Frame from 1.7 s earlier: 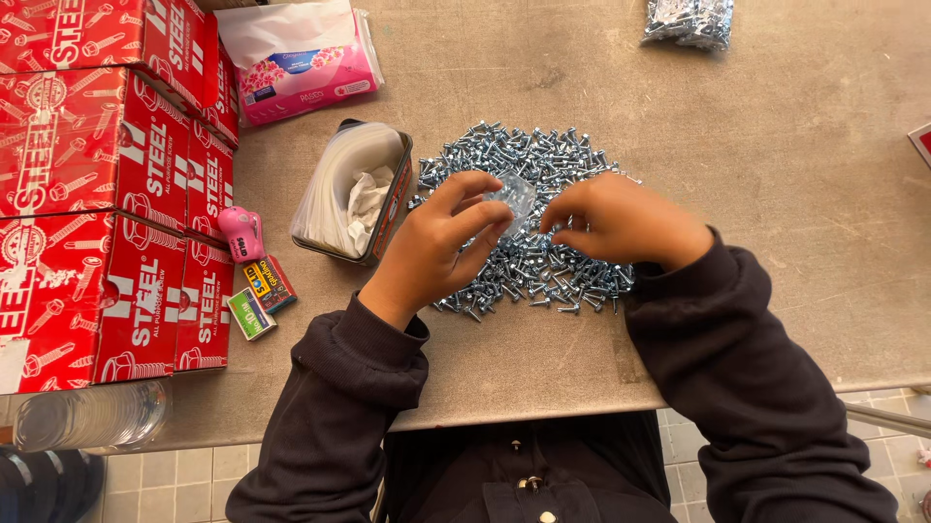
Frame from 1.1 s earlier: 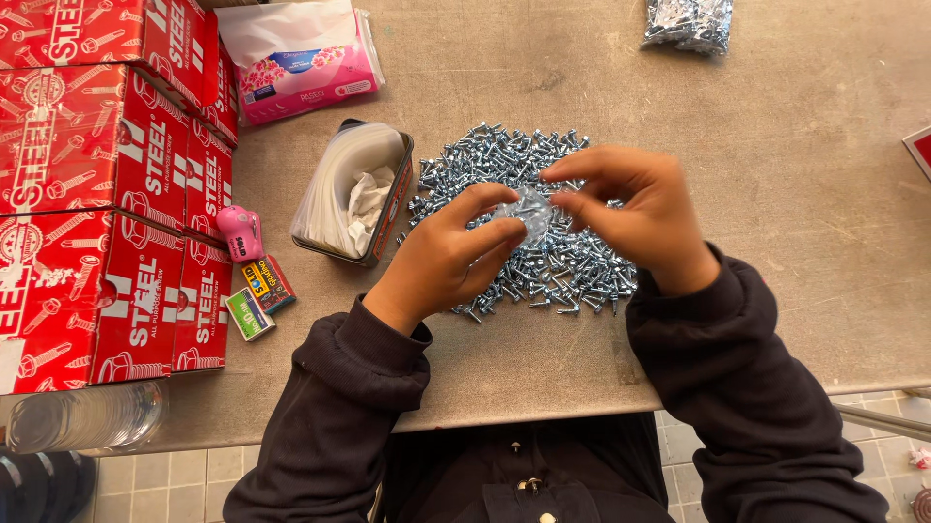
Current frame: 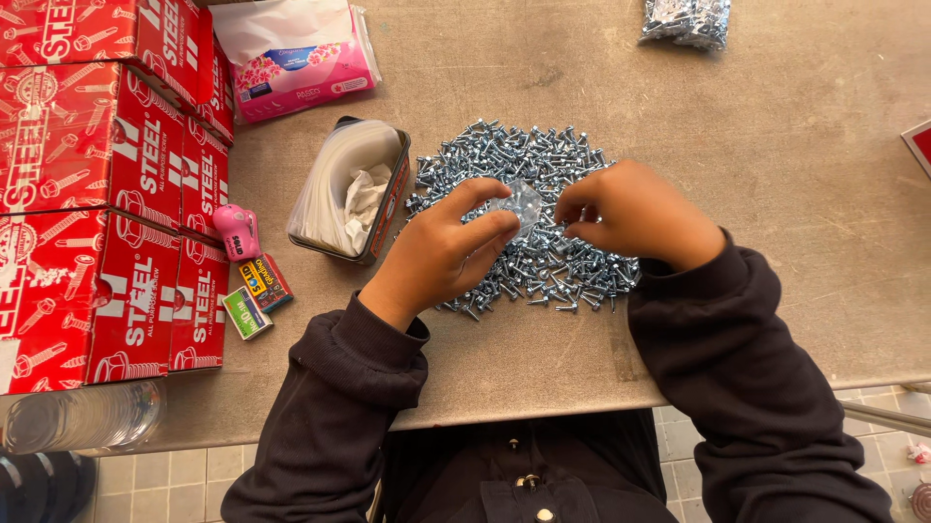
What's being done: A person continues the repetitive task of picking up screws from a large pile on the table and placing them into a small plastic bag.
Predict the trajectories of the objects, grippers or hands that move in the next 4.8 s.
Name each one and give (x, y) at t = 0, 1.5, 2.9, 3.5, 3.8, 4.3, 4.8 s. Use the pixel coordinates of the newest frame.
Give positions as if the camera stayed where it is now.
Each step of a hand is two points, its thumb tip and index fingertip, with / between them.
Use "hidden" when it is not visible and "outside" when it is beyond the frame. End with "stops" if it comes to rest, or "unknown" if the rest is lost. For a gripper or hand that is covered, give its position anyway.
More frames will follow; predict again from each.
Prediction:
small silver screw: hidden hidden hidden hidden (565, 225) (551, 191) hidden
right hand: (571, 234)/(571, 225) (576, 187)/(566, 176) (562, 243)/(543, 212) (577, 215)/(568, 215) (574, 230)/(567, 224) (550, 200)/(550, 180) (549, 247)/(536, 217)

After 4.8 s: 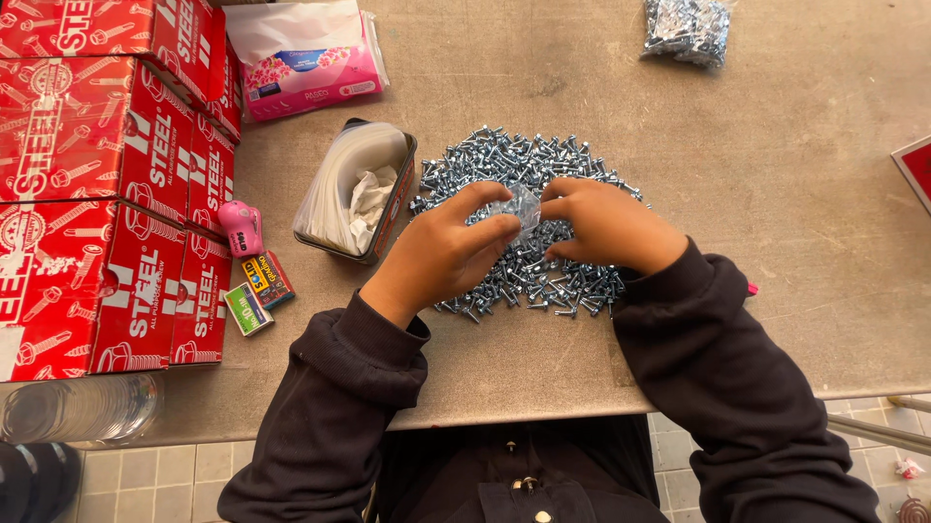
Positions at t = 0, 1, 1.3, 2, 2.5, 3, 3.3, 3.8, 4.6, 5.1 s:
small silver screw: hidden (565, 217) (523, 205) hidden hidden hidden hidden hidden hidden hidden
small silver screw: hidden hidden hidden (553, 228) (560, 193) hidden hidden hidden hidden hidden
right hand: (549, 252)/(537, 222) (569, 221)/(560, 203) (524, 209)/(527, 190) (554, 229)/(549, 224) (560, 202)/(564, 185) (558, 211)/(550, 191) (545, 242)/(542, 231) (557, 203)/(558, 183) (562, 228)/(565, 229) (561, 210)/(560, 203)

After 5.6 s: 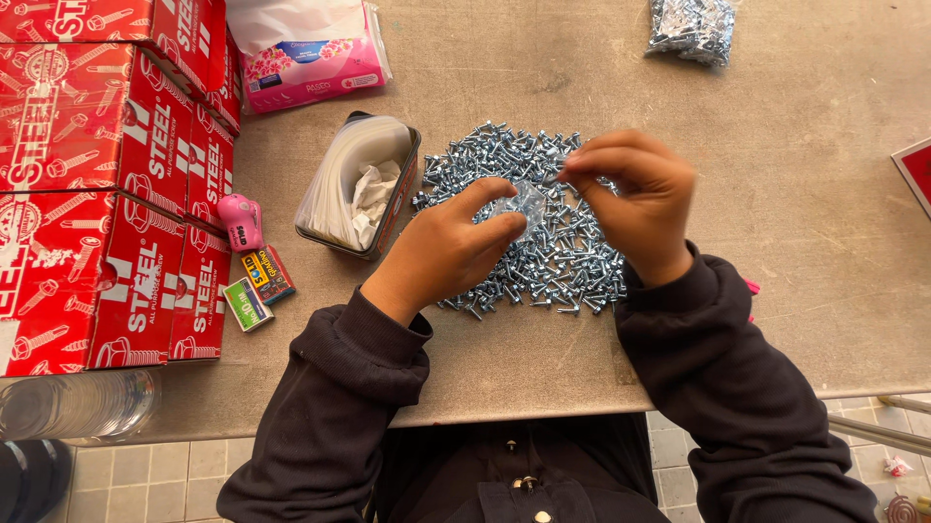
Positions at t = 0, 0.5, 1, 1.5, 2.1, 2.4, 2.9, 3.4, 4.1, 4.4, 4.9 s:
small silver screw: hidden hidden hidden hidden hidden hidden hidden hidden (564, 219) (546, 186) hidden
right hand: (556, 168)/(568, 163) (564, 239)/(551, 217) (587, 223)/(566, 208) (576, 220)/(573, 214) (576, 235)/(576, 225) (572, 242)/(572, 234) (564, 233)/(561, 229) (562, 175)/(557, 156) (571, 223)/(568, 214) (552, 197)/(559, 181) (533, 264)/(532, 255)

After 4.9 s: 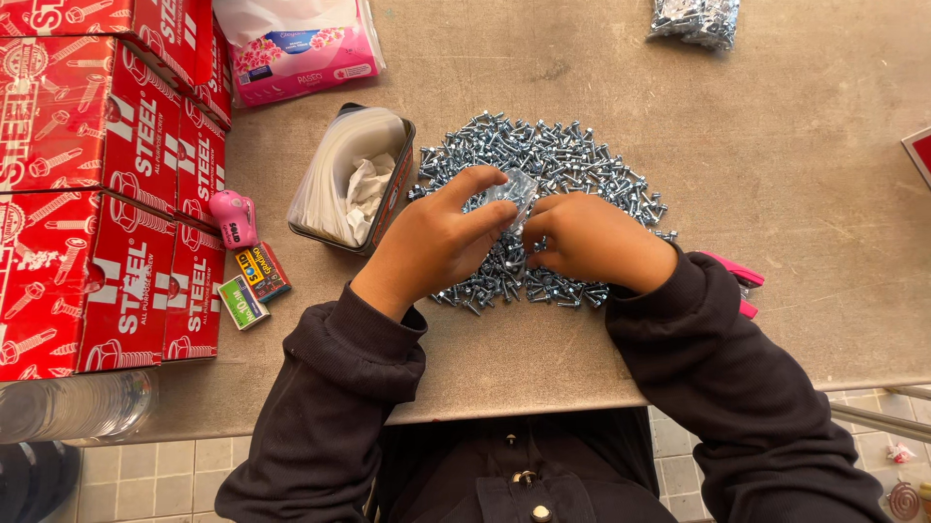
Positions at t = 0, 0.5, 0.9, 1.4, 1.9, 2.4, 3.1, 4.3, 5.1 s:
right hand: (532, 258)/(531, 249) (541, 276)/(526, 252) (552, 242)/(552, 240) (544, 193)/(553, 185) (539, 286)/(529, 240) (552, 236)/(548, 234) (532, 183)/(532, 177) (544, 249)/(546, 242) (538, 192)/(547, 178)

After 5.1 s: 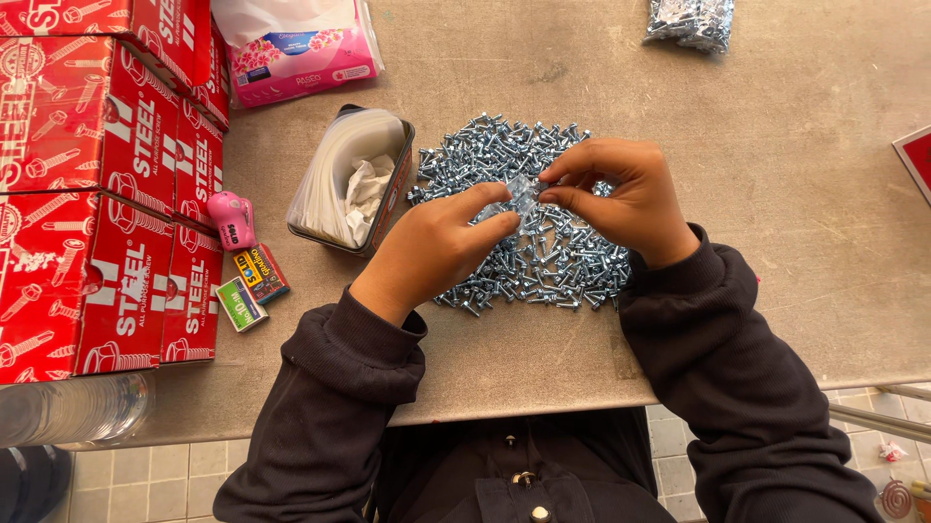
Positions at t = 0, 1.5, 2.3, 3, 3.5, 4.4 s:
small clear plastic bag: (524, 202) (545, 311) (546, 315) (543, 324) (531, 292) (526, 294)
left hand: (492, 222)/(519, 222) (531, 317)/(515, 319) (529, 327)/(530, 334) (520, 329)/(528, 331) (508, 312)/(526, 303) (509, 319)/(527, 310)
right hand: (537, 193)/(545, 179) (569, 308)/(578, 316) (568, 317)/(570, 319) (569, 282)/(559, 280) (562, 259)/(551, 245) (567, 249)/(562, 244)

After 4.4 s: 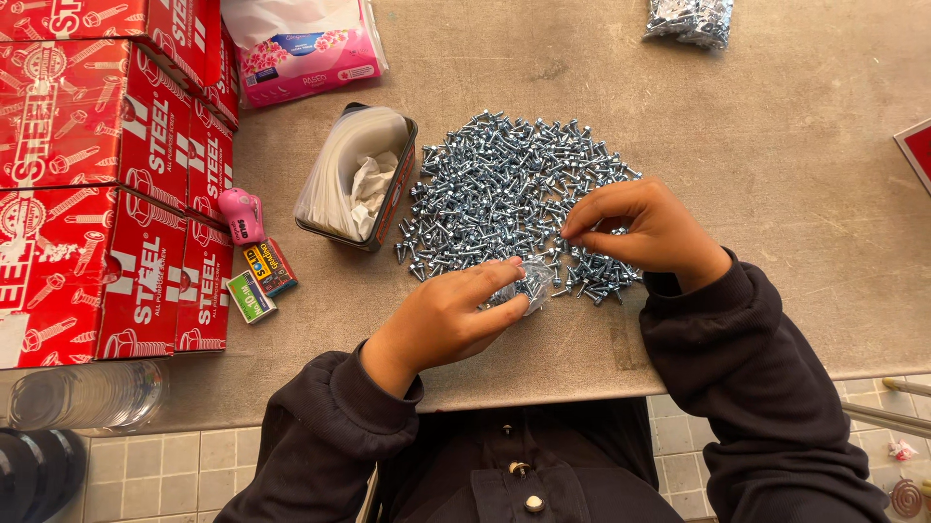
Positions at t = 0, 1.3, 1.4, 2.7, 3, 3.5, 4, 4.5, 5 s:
right hand: (570, 242)/(565, 236) (557, 258)/(554, 259) (560, 255)/(561, 256) (544, 259)/(535, 253) (570, 301)/(558, 269) (572, 249)/(555, 243) (580, 238)/(559, 222) (559, 269)/(543, 262) (559, 268)/(541, 275)

